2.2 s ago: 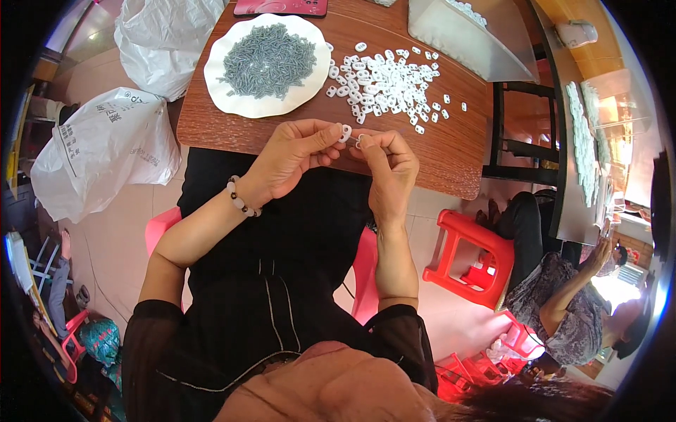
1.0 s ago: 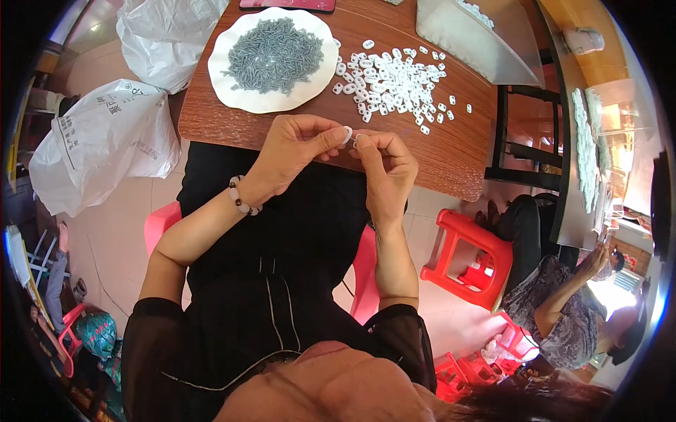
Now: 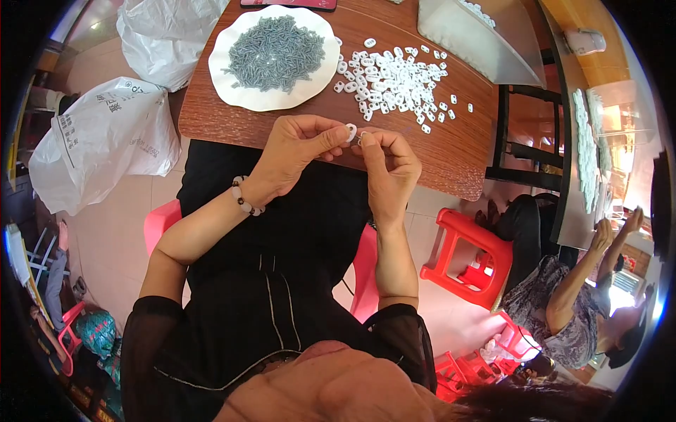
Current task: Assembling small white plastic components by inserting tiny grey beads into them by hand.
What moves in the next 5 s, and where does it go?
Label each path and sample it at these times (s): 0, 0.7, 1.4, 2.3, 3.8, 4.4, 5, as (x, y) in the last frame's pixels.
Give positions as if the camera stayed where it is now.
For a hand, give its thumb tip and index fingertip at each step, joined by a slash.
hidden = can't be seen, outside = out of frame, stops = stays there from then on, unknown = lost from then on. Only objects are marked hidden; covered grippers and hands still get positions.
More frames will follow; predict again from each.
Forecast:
small white plastic piece: (351, 132) (348, 134) (349, 134) (370, 130) (368, 125) stops
left hand: (343, 131)/(347, 134) (343, 133)/(346, 135) (346, 134)/(348, 137) (361, 123)/(363, 140) (356, 124)/(361, 133) stops
right hand: (367, 138)/(364, 137) (365, 140)/(363, 138) (361, 142)/(359, 138) (373, 143)/(370, 117) (370, 139)/(375, 128) (366, 137)/(367, 141) (367, 135)/(364, 140)

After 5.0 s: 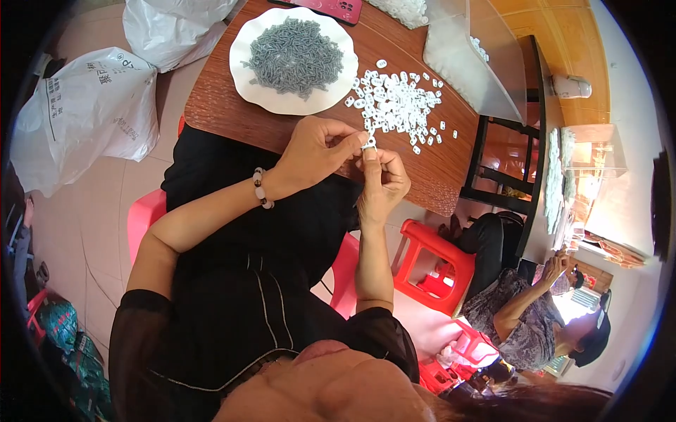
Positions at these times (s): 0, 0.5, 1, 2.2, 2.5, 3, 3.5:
small white plastic piece: (370, 140) (368, 141) (367, 141) (373, 151) stops
white plastic piece with grey pins: (369, 146) (367, 146) (366, 146) (371, 159) stops
left hand: (364, 139)/(362, 146) (364, 139)/(360, 146) (363, 140)/(359, 145) (369, 143)/(361, 163) (368, 144)/(363, 164) stops
right hand: (371, 151)/(367, 155) (366, 152)/(366, 155) (367, 152)/(366, 155) (366, 162)/(370, 137) (366, 160)/(370, 136) (366, 163)/(373, 132) (372, 165)/(363, 140)

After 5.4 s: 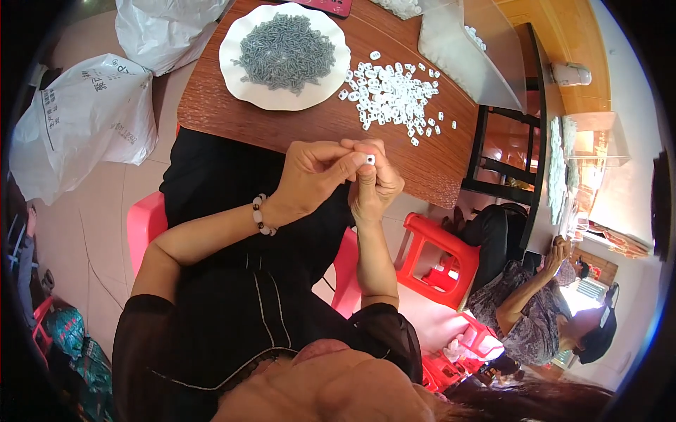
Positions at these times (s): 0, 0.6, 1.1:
small white plastic piece: (371, 158) (371, 145) (371, 141)
white plastic piece with grey pins: (370, 162) (371, 151) (371, 145)
left hand: (360, 159)/(366, 163) (361, 141)/(367, 155) (362, 140)/(366, 152)
right hand: (365, 167)/(354, 144) (372, 158)/(363, 128) (370, 147)/(359, 130)

